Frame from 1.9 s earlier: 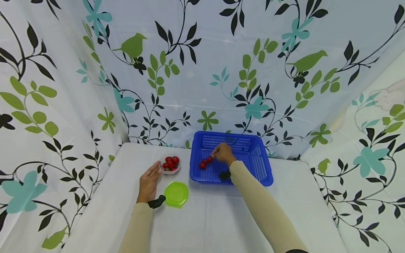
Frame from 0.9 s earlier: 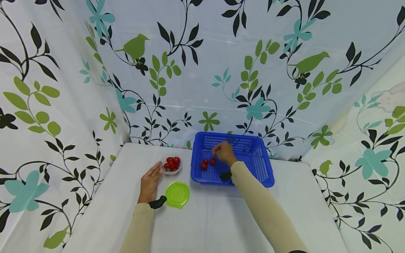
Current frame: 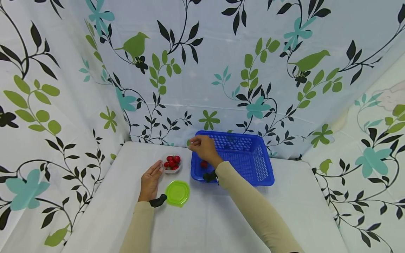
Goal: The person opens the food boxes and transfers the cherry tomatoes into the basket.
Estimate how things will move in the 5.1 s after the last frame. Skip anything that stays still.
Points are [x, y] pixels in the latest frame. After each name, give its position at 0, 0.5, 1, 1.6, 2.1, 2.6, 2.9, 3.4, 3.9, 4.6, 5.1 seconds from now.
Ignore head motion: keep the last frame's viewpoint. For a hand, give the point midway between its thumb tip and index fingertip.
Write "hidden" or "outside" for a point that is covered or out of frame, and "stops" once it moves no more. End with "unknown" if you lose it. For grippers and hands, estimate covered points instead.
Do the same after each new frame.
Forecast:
red cherry tomato: [171, 164] [171, 164] [171, 164] hidden hidden [165, 164] [165, 163] [165, 159] [169, 152] [178, 145] [188, 144]
right hand: [186, 144] [172, 150] [170, 156] [167, 159] [165, 160] [163, 164] [163, 164] [163, 159] [166, 152] [175, 146] [185, 145]

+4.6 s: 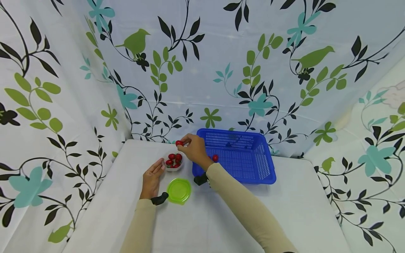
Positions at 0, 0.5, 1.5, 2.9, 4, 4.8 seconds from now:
red cherry tomato: [179, 143] [189, 142] [206, 147] [210, 158] [211, 162] [211, 162]
right hand: [176, 144] [186, 143] [203, 148] [209, 158] [188, 145] [174, 150]

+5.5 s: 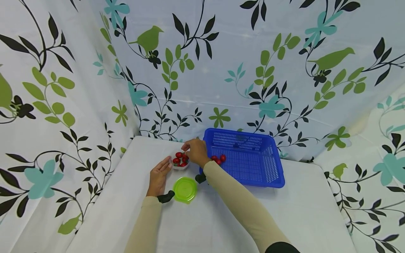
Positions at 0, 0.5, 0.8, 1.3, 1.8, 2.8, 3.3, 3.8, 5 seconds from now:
red cherry tomato: [185, 158] [184, 158] [184, 158] [183, 155] [188, 149] [209, 148] [216, 149] [222, 152] [226, 155]
right hand: [181, 150] [181, 151] [180, 151] [180, 148] [186, 143] [207, 141] [215, 143] [221, 146] [226, 152]

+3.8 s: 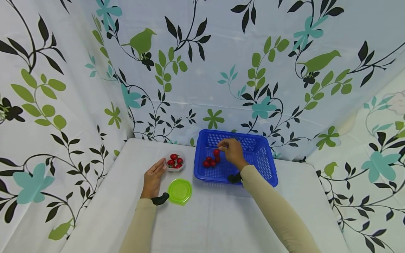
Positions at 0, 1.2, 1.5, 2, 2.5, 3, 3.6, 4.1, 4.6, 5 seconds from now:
red cherry tomato: [216, 153] [220, 156] [221, 158] stops
right hand: [215, 147] [220, 152] [221, 154] [221, 155] [215, 147] [205, 144] [196, 144] [187, 145] [179, 146] [174, 148]

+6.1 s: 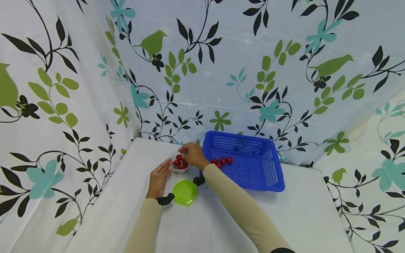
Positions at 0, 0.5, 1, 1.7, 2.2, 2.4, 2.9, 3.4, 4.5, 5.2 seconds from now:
red cherry tomato: [179, 157] [179, 157] hidden hidden hidden [179, 158] [182, 157] [189, 155] [206, 154] [215, 156]
right hand: [178, 153] [179, 155] [175, 156] [171, 162] [172, 162] [172, 160] [179, 157] [186, 155] [202, 154] [211, 156]

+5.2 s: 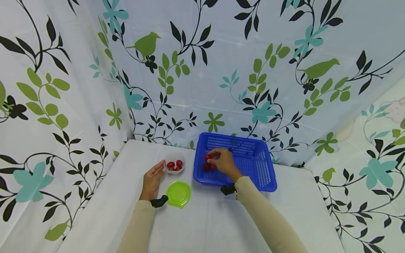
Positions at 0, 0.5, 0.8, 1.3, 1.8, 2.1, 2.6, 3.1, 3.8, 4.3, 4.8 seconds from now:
red cherry tomato: [208, 157] [216, 159] [219, 160] [223, 162] [225, 163] [226, 167] [226, 172] stops
right hand: [204, 157] [212, 159] [216, 161] [220, 163] [222, 164] [223, 167] [222, 171] [222, 163] [203, 154] [188, 154] [179, 155]

